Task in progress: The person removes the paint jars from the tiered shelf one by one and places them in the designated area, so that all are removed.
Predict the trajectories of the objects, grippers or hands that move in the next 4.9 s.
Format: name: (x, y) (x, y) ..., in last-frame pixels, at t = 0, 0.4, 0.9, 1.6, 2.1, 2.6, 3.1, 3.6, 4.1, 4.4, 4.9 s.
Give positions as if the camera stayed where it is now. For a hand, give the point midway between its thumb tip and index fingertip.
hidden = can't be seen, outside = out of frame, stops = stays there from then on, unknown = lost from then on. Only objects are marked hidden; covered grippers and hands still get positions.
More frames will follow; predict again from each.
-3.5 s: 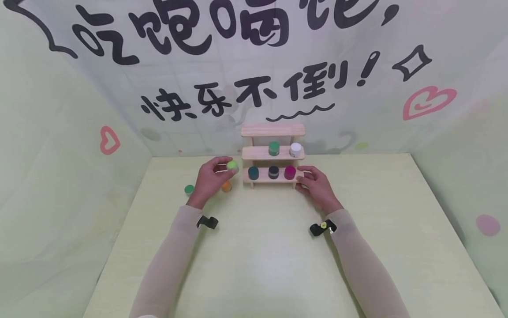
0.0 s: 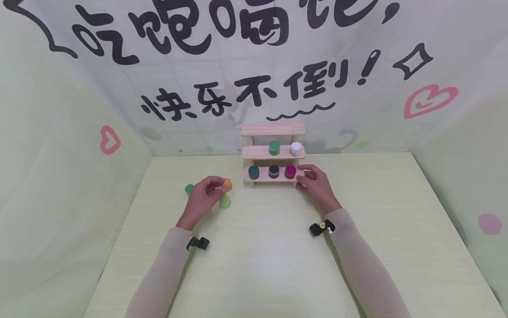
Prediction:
green paint jar: (274, 148) (274, 148) (274, 148) (274, 148) (274, 148) (275, 147) (274, 148) (273, 150) (268, 153) (263, 155) (254, 162)
left hand: (225, 186) (229, 178) (237, 168) (253, 154) (268, 145) (274, 145) (277, 147) (275, 149) (271, 152) (266, 154) (257, 161)

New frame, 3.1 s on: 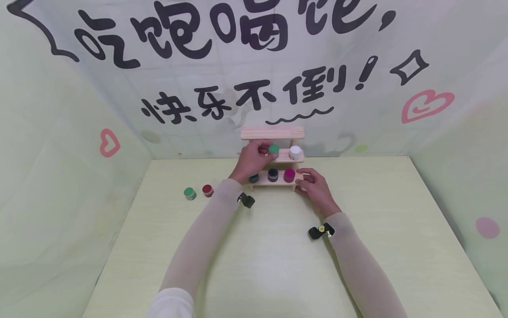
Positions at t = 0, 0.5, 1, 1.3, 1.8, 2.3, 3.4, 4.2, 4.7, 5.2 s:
green paint jar: (273, 151) (272, 153) (267, 156) (262, 158) (253, 165) (243, 171) (225, 187) (211, 197) (207, 203) (206, 207)
left hand: (276, 150) (274, 152) (270, 155) (265, 157) (256, 164) (245, 170) (226, 185) (212, 196) (208, 201) (206, 206)

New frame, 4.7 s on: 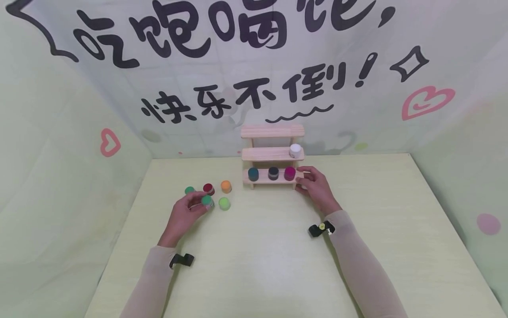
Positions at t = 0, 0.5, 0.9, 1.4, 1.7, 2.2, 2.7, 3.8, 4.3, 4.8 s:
left hand: (208, 200) (207, 205) (206, 206) (204, 199) (206, 193) (218, 178) (237, 163) (276, 146) (292, 146) (298, 148)

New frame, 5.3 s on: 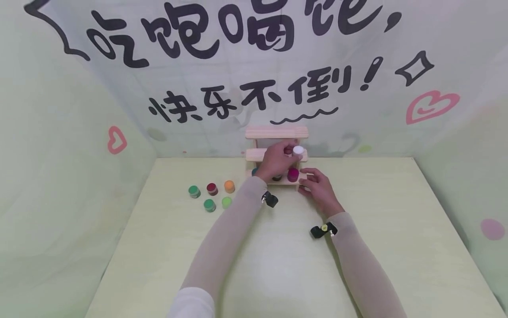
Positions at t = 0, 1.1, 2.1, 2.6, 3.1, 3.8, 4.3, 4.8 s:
white paint jar: (298, 152) (286, 159) (260, 176) (243, 183) (224, 190) (198, 195) (193, 201) (191, 207)
left hand: (302, 151) (290, 159) (263, 175) (246, 183) (227, 191) (200, 195) (193, 201) (191, 207)

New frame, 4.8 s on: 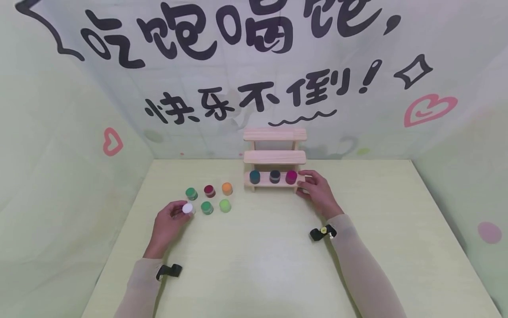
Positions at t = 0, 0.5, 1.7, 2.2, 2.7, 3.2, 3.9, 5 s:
dark teal paint jar: (255, 177) (255, 177) (255, 177) (255, 177) (255, 177) (254, 176) (254, 176) (247, 185)
left hand: (188, 209) (187, 208) (216, 188) (238, 178) (252, 174) (257, 174) (257, 174) (250, 185)

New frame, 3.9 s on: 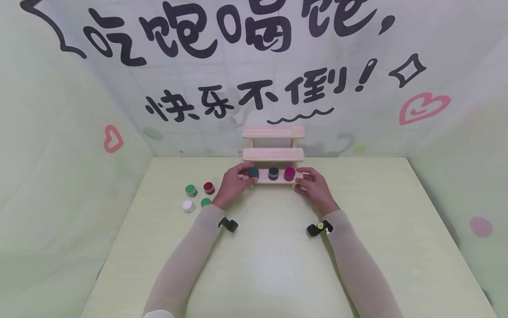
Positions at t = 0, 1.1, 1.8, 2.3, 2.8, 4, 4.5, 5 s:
dark teal paint jar: (253, 173) (246, 182) (236, 200) (228, 211) (223, 217) stops
left hand: (256, 172) (249, 182) (239, 200) (230, 211) (225, 217) (223, 215) (228, 203) (239, 192)

